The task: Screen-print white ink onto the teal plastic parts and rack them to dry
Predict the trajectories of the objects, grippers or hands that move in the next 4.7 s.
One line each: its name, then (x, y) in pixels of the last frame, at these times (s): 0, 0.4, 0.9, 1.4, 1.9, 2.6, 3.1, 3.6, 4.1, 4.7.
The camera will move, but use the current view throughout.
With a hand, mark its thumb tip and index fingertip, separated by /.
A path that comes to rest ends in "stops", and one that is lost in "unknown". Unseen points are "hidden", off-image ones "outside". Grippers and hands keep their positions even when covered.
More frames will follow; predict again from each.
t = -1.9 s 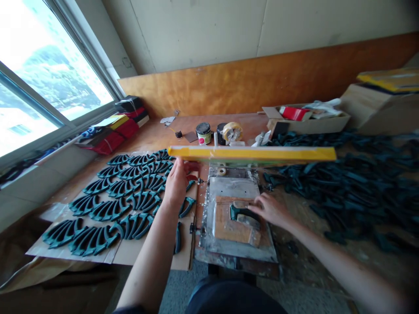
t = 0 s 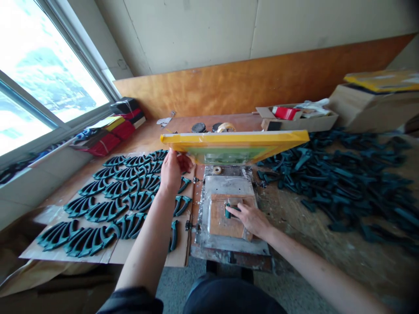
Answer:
yellow-edged screen printing frame: (232, 145) (227, 212) (225, 211) (224, 210) (233, 174) (236, 146) (236, 146) (236, 146) (228, 209) (226, 211)
ink-covered squeegee: (231, 174) (231, 174) (232, 209) (233, 207) (228, 154) (228, 154) (228, 154) (228, 154) (228, 154) (229, 208)
teal and black plastic handle: (233, 210) hidden hidden hidden (236, 209) (186, 228) (148, 251) (149, 249) stops
left hand: (172, 146)/(185, 154) (189, 206)/(191, 201) (194, 217)/(193, 208) (194, 216)/(193, 208) (173, 164)/(185, 166) (186, 223)/(191, 229) (156, 244)/(160, 260) (174, 172)/(180, 172) (182, 200)/(189, 199) (194, 218)/(193, 211)
right hand: (239, 213)/(228, 207) (257, 192)/(255, 191) (239, 209)/(236, 213) (235, 211)/(230, 209) (251, 183)/(255, 184) (269, 203)/(263, 204) unknown

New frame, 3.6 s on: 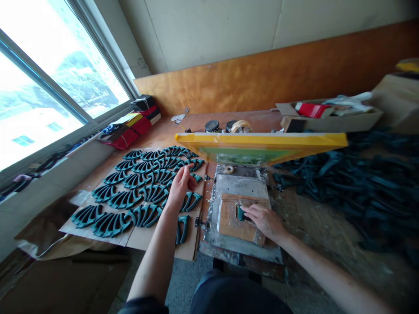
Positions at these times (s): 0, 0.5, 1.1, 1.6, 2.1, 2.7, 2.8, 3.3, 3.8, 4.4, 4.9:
yellow-edged screen printing frame: (252, 147) (240, 212) (237, 212) (237, 212) (251, 181) (220, 150) stops
ink-covered squeegee: (244, 154) (244, 154) (242, 210) (246, 204) (248, 156) hidden hidden hidden hidden hidden hidden
teal and black plastic handle: (245, 213) hidden hidden hidden (249, 212) (207, 223) (193, 230) (151, 251) (153, 236) stops
left hand: (187, 169)/(193, 169) (193, 197)/(201, 196) (204, 216)/(204, 208) (205, 215)/(203, 207) (183, 165)/(197, 167) (212, 224)/(218, 229) (194, 229)/(195, 241) (155, 245)/(164, 245) (155, 233)/(161, 232) (159, 235)/(159, 245) (145, 250)/(148, 263)
right hand: (247, 214)/(242, 209) (270, 201)/(267, 199) (247, 211)/(246, 216) (245, 210)/(241, 207) (269, 185)/(271, 187) (215, 231)/(218, 231) (199, 245)/(199, 241) (181, 249)/(182, 233) (178, 248)/(182, 233) (181, 248)/(187, 232) (193, 202)/(196, 199)

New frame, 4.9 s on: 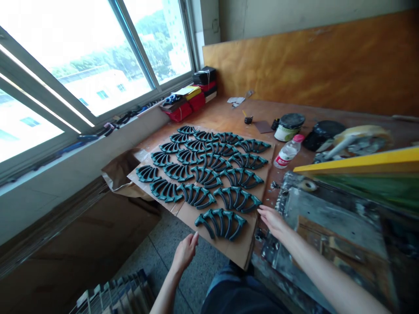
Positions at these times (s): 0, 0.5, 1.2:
left hand: (196, 232)/(197, 246) (189, 243)/(191, 257) (149, 168)/(151, 174)

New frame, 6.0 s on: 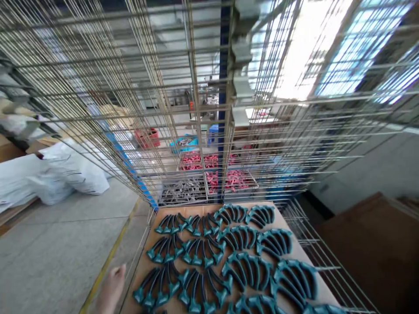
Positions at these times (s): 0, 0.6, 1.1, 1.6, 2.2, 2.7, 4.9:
hinged wire rack shelf: (226, 144) (226, 155) (227, 204) (245, 210) (261, 207) (248, 195) (247, 203)
left hand: (125, 262)/(126, 270) (193, 122)/(185, 122) (186, 284)/(172, 259) (190, 301)/(177, 268) (192, 290)/(182, 255) (185, 247)/(176, 229) (184, 289)/(193, 244)

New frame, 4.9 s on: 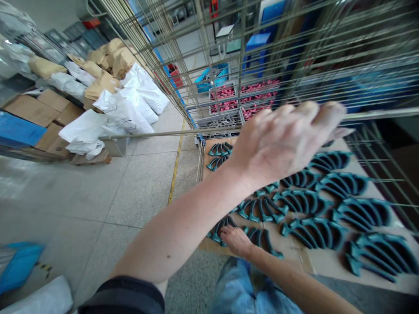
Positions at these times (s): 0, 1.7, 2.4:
hinged wire rack shelf: (308, 126) (281, 191) (280, 191)
left hand: (355, 130)/(312, 124) (294, 254)/(290, 255) (291, 250)/(286, 254)
right hand: (225, 240)/(224, 240) (313, 261)/(312, 256) (318, 266)/(313, 255)

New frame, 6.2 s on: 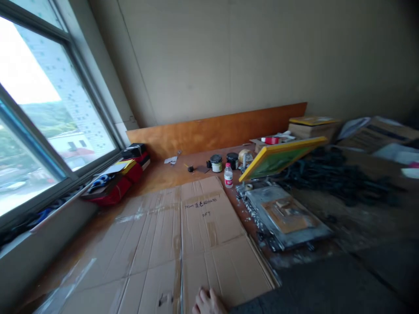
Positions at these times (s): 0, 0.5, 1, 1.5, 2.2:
taped cardboard sheet with handwriting: (167, 253) (180, 214) (180, 214) hidden hidden

